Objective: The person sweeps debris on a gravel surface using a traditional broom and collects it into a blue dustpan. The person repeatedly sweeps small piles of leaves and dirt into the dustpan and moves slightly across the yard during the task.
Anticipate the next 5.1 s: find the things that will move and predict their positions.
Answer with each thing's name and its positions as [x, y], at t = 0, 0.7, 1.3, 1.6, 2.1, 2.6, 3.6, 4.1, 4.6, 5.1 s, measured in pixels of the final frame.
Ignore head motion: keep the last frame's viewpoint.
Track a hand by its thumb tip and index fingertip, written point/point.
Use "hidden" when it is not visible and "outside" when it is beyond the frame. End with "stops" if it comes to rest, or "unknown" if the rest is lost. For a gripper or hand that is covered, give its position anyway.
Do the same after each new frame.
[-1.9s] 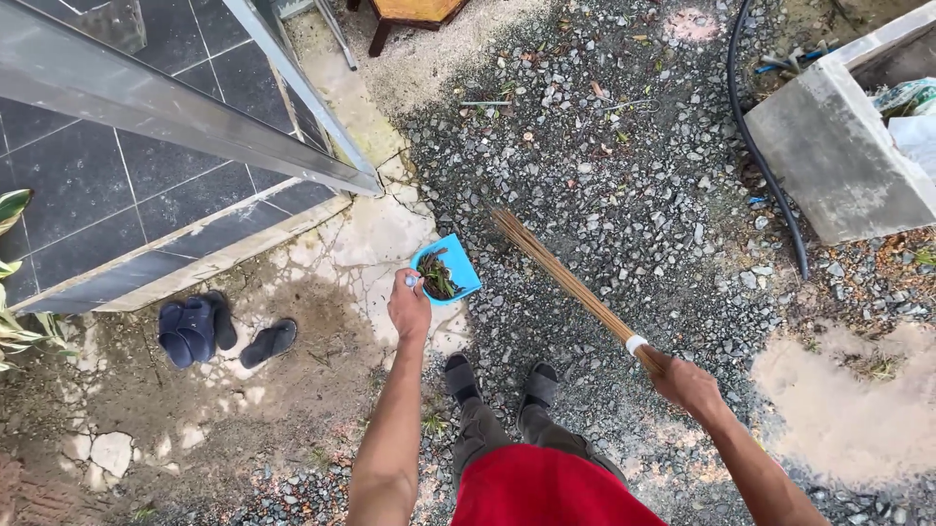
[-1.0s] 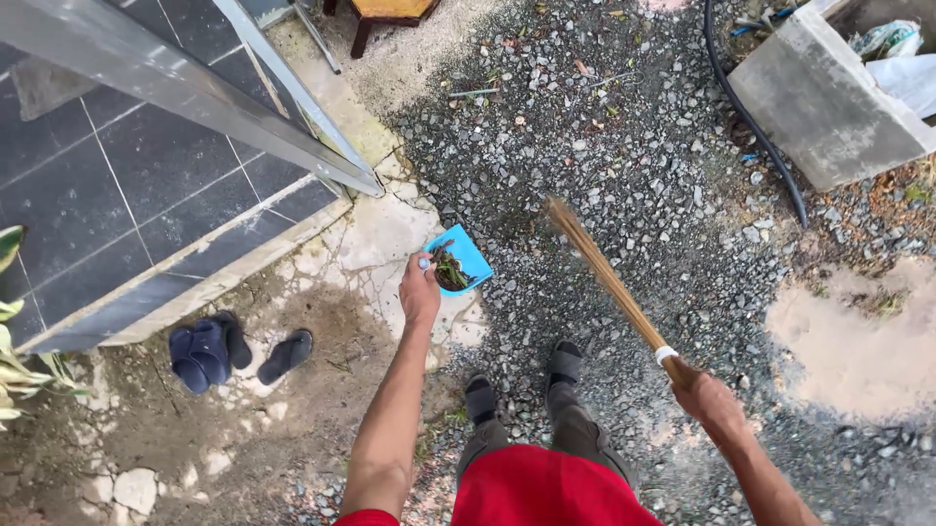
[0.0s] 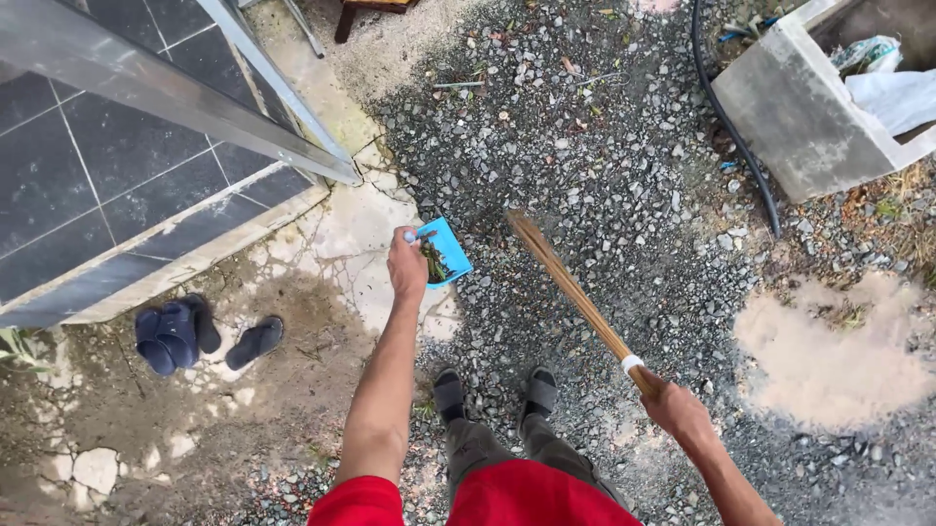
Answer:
blue long-handled dustpan: [440, 253] [411, 267] [413, 275] [414, 277] [416, 279] [419, 257] [415, 260] [426, 217] [448, 227] [464, 239]
brown stick broom: [586, 307] [518, 328] [578, 289] [548, 323] [553, 308] [515, 281] [483, 328] [486, 304] [513, 296] [531, 328]
left hand: [413, 244]/[413, 233] [379, 257]/[374, 251] [362, 285]/[360, 279] [372, 278]/[369, 271] [341, 290]/[336, 287] [396, 396]/[389, 398] [427, 383]/[417, 393] [445, 356]/[443, 371] [458, 362]/[454, 372] [462, 376]/[454, 385]
right hand: [646, 393]/[644, 369] [585, 409]/[576, 381] [616, 371]/[615, 345] [609, 404]/[600, 377] [611, 395]/[607, 366] [561, 352]/[557, 325] [509, 402]/[512, 369] [504, 390]/[512, 353] [530, 377]/[537, 339] [547, 398]/[553, 362]

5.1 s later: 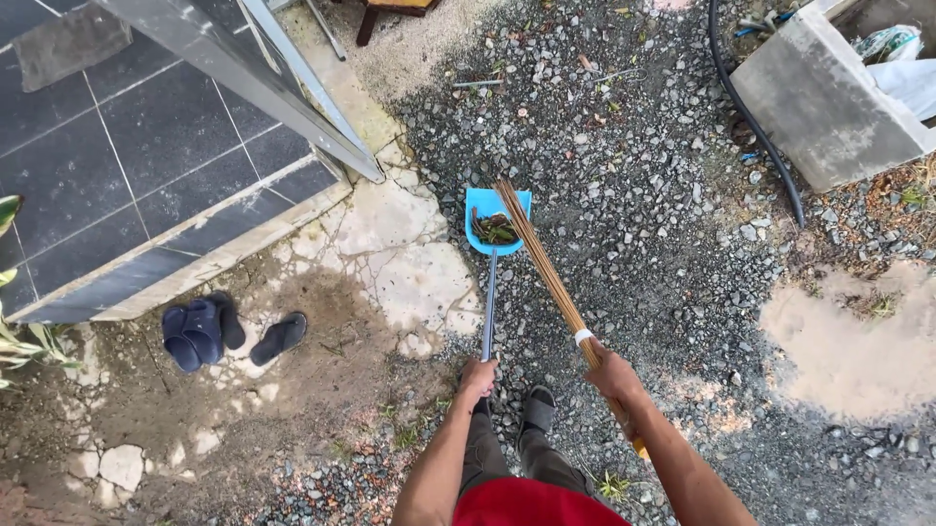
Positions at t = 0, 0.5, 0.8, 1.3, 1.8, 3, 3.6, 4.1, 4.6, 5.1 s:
blue long-handled dustpan: [496, 224] [461, 220] [427, 244] [382, 299] [376, 307] [432, 341] [425, 370] [383, 346] [372, 318] [384, 314]
brown stick broom: [567, 308] [562, 294] [546, 306] [515, 324] [520, 375] [570, 386] [595, 399] [534, 429] [497, 415] [470, 435]
left hand: [496, 359]/[487, 369] [473, 374]/[469, 383] [438, 391]/[431, 400] [406, 404]/[410, 414] [375, 394]/[378, 397] [346, 374]/[342, 369] [356, 361]/[354, 356] [320, 323]/[321, 314] [330, 292]/[334, 284] [364, 270]/[365, 262]
right hand: [586, 377]/[591, 342] [587, 368]/[591, 330] [577, 373]/[576, 338] [534, 387]/[535, 357] [548, 450]/[548, 412] [634, 479]/[620, 436] [632, 497]/[631, 453] [521, 503]/[548, 477] [482, 503]/[505, 471] outside/[499, 496]

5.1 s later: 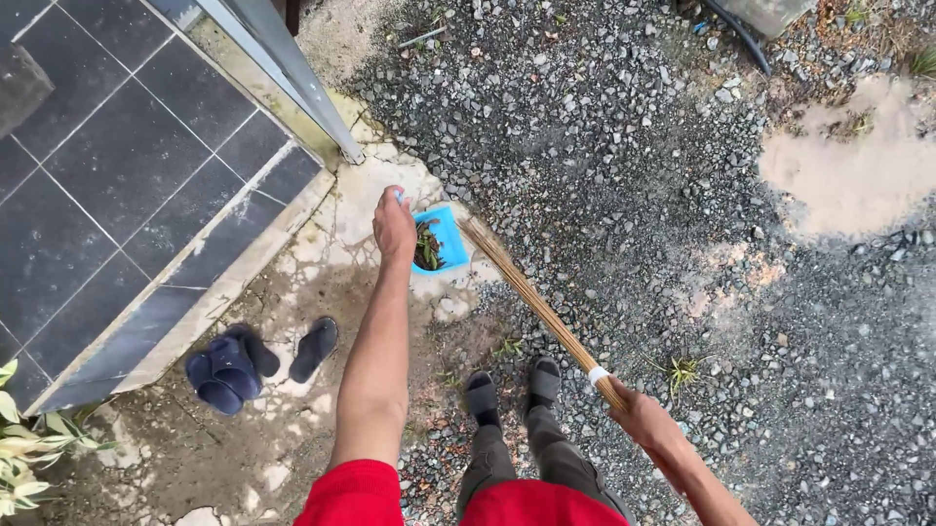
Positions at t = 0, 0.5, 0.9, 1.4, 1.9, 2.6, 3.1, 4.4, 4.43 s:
blue long-handled dustpan: [437, 241] [427, 254] [425, 252] [421, 261] [420, 267] [399, 265] [399, 265] [405, 271] [405, 271]
brown stick broom: [560, 330] [576, 282] [543, 316] [563, 314] [540, 341] [513, 319] [520, 304] [547, 319] [544, 324]
left hand: [404, 202]/[402, 195] [365, 233]/[361, 222] [384, 217]/[376, 208] [359, 238]/[355, 227] [379, 233]/[372, 225] [358, 233]/[348, 229] [348, 240]/[339, 235] [361, 247]/[359, 236] [362, 245]/[361, 234]
right hand: [611, 412]/[610, 374] [612, 356]/[613, 324] [596, 394]/[597, 357] [604, 400]/[605, 362] [591, 431]/[589, 397] [563, 389]/[557, 359] [571, 379]/[567, 349] [595, 400]/[587, 368] [591, 402]/[583, 371]

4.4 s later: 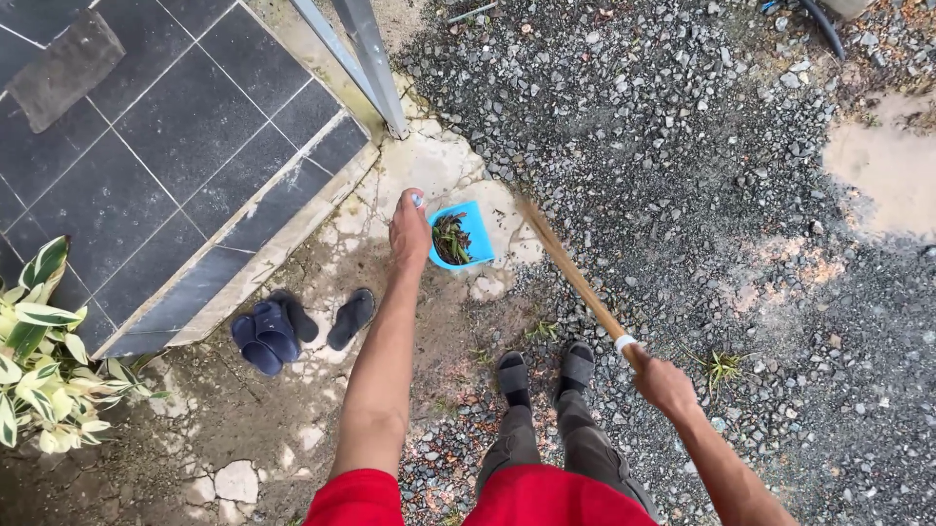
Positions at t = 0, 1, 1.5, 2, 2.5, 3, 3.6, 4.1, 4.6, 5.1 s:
blue long-handled dustpan: [459, 237] [453, 248] [469, 239] [486, 213] [485, 210] [499, 189] [523, 186] [524, 212] [532, 212] [538, 182]
brown stick broom: [592, 300] [566, 340] [605, 319] [570, 276] [539, 301] [573, 287] [586, 283] [578, 299] [575, 301] [595, 271]
left hand: [419, 208]/[418, 197] [413, 221]/[412, 209] [393, 227]/[389, 215] [443, 357]/[433, 347] [479, 345]/[470, 348] [504, 341]/[495, 347] [509, 345]/[501, 351] [509, 349]/[497, 353] [513, 353]/[503, 360] [519, 316]/[512, 326]
right hand: [639, 380]/[631, 350] [618, 419]/[615, 386] [650, 422]/[655, 382] [598, 366]/[602, 332] [566, 375]/[567, 344] [585, 365]/[593, 335] [594, 360]/[603, 329] [587, 370]/[597, 342] [584, 376]/[593, 347] [599, 341]/[613, 310]

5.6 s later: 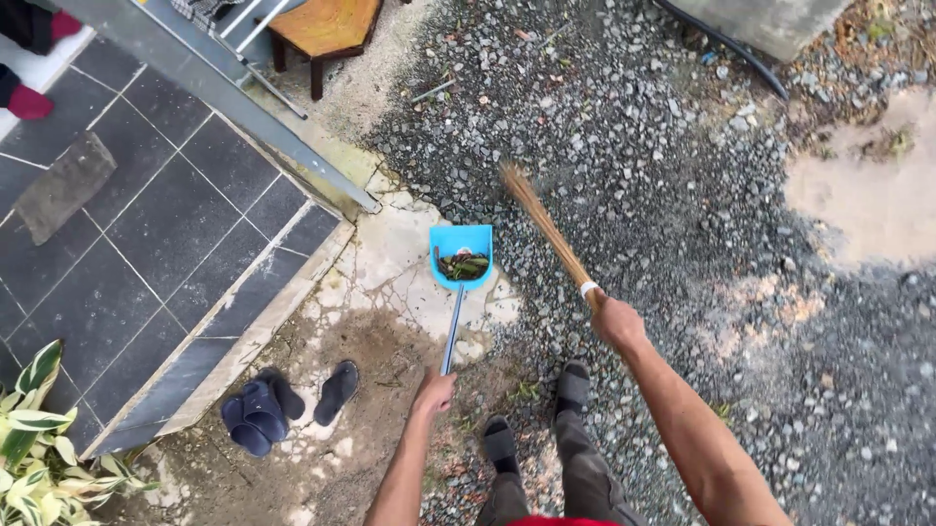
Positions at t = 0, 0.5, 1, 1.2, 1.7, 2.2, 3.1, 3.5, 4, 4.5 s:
blue long-handled dustpan: [461, 259] [463, 246] [454, 249] [448, 247] [437, 247] [446, 246] [472, 240] [474, 241] [469, 251] [468, 265]
brown stick broom: [572, 264] [628, 286] [605, 285] [595, 306] [558, 261] [567, 246] [616, 264] [620, 275] [574, 264] [579, 249]
left hand: [453, 375]/[443, 379] [432, 324]/[429, 317] [425, 309]/[429, 302] [416, 301]/[420, 290] [407, 296]/[414, 289] [415, 289]/[422, 279] [447, 277]/[451, 267] [442, 279]/[444, 268] [415, 308]/[421, 295] [420, 300]/[424, 290]
right hand: [592, 323]/[593, 297] [662, 353]/[661, 327] [636, 349]/[637, 321] [625, 376]/[629, 345] [586, 328]/[590, 303] [609, 315]/[604, 289] [656, 337]/[649, 309] [674, 351]/[670, 321] [632, 316]/[621, 297] [652, 310]/[637, 286]

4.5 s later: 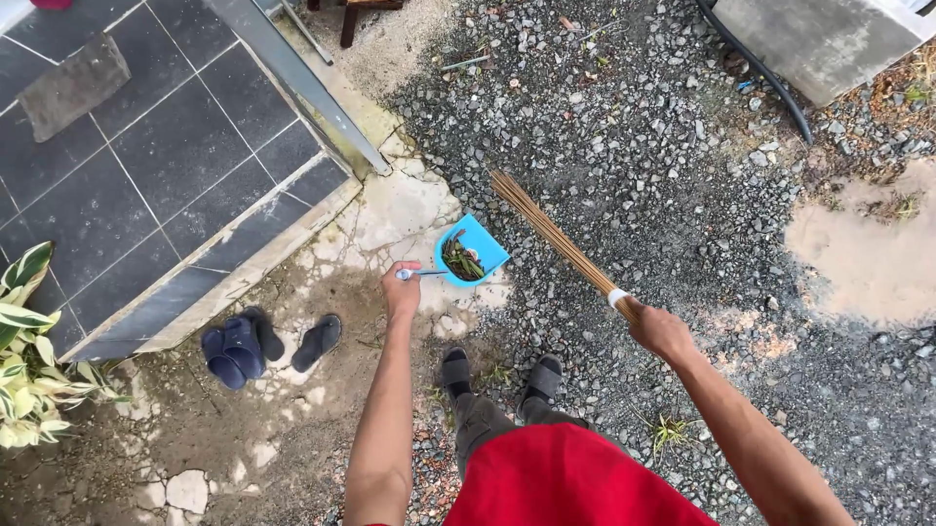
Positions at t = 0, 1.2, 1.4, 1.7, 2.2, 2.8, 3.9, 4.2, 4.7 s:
blue long-handled dustpan: [469, 251] [418, 273] [413, 277] [410, 273] [419, 272] [415, 272] [395, 279] stops
brown stick broom: [578, 257] [533, 352] [528, 359] [543, 302] [513, 358] [509, 354] [529, 343] [493, 364] [517, 338]
left hand: [416, 275]/[422, 267] [375, 267]/[381, 266] [377, 269]/[382, 269] [379, 278]/[386, 279] [389, 276]/[397, 277] [381, 276]/[390, 276] [358, 259]/[366, 257] [362, 258]/[368, 257] [373, 259]/[378, 260]
right hand: [634, 329]/[625, 303] [535, 443]/[551, 416] [532, 457]/[549, 430] [537, 381]/[551, 358] [500, 439]/[524, 416] [503, 436]/[521, 410] [527, 437]/[542, 410] [501, 452]/[512, 423] [516, 422]/[527, 394]

